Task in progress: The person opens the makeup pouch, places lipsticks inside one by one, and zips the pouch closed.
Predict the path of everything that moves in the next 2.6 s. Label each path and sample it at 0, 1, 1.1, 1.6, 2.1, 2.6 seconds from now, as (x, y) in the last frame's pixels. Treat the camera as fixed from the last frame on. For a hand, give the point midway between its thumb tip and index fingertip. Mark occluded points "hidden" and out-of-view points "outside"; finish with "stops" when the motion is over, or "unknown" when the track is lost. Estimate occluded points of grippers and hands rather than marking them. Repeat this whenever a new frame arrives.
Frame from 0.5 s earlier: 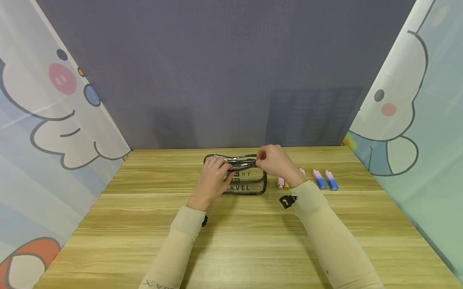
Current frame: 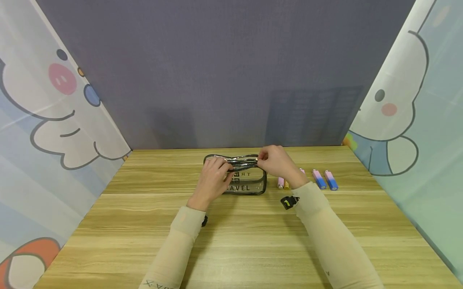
right hand: (260, 164) (266, 165) (266, 165) (267, 165) stops

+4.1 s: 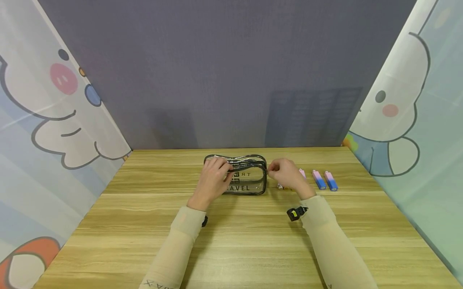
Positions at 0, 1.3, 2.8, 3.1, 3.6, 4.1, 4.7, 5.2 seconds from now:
gold lipstick: hidden hidden (291, 187) hidden hidden hidden (288, 170) (284, 164)

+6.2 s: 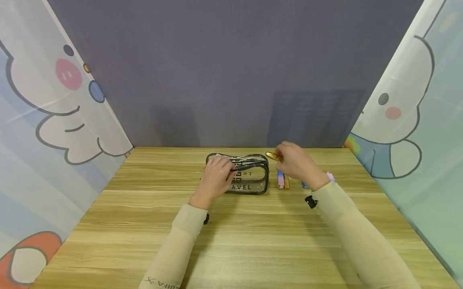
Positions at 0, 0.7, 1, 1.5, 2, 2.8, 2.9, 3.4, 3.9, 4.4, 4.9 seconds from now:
gold lipstick: (273, 157) (263, 153) (258, 152) (250, 152) (245, 155) (242, 159) (242, 159) (241, 158) hidden hidden hidden
right hand: (279, 159) (267, 156) (261, 155) (252, 154) (247, 156) (244, 160) (243, 160) (243, 160) (244, 160) (251, 158) (264, 156)

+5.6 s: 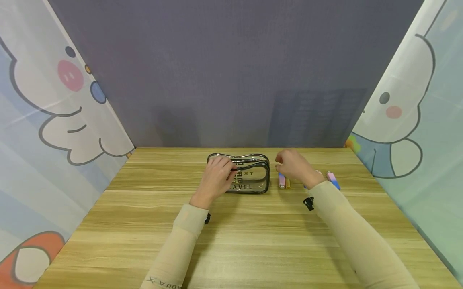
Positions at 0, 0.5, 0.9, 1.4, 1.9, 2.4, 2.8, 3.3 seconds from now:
gold lipstick: (288, 182) (288, 182) (288, 182) (287, 180) (288, 177) (288, 176) (289, 173) (288, 169)
right hand: (278, 165) (284, 172) (292, 181) (293, 184) (291, 185) (295, 181) (296, 179) (297, 176)

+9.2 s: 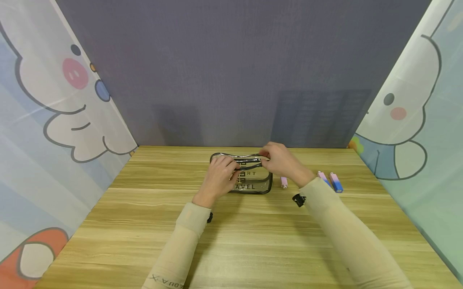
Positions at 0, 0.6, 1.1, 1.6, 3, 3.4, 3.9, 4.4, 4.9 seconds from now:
pink and blue lipstick: (284, 181) (284, 181) (284, 181) (284, 181) (284, 179) (285, 178) (285, 172) (284, 166) (282, 159)
right hand: (261, 158) (275, 159) (281, 164) (284, 171) (286, 182) (286, 179) (286, 175) (287, 168) (284, 159)

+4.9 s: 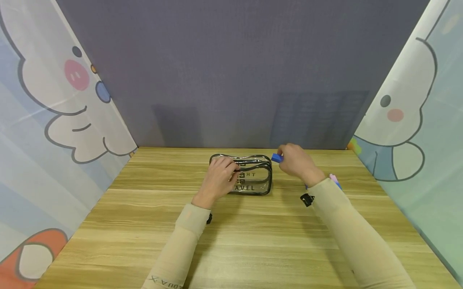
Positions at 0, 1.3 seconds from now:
pink and blue lipstick: (280, 159) (256, 153)
right hand: (283, 160) (255, 153)

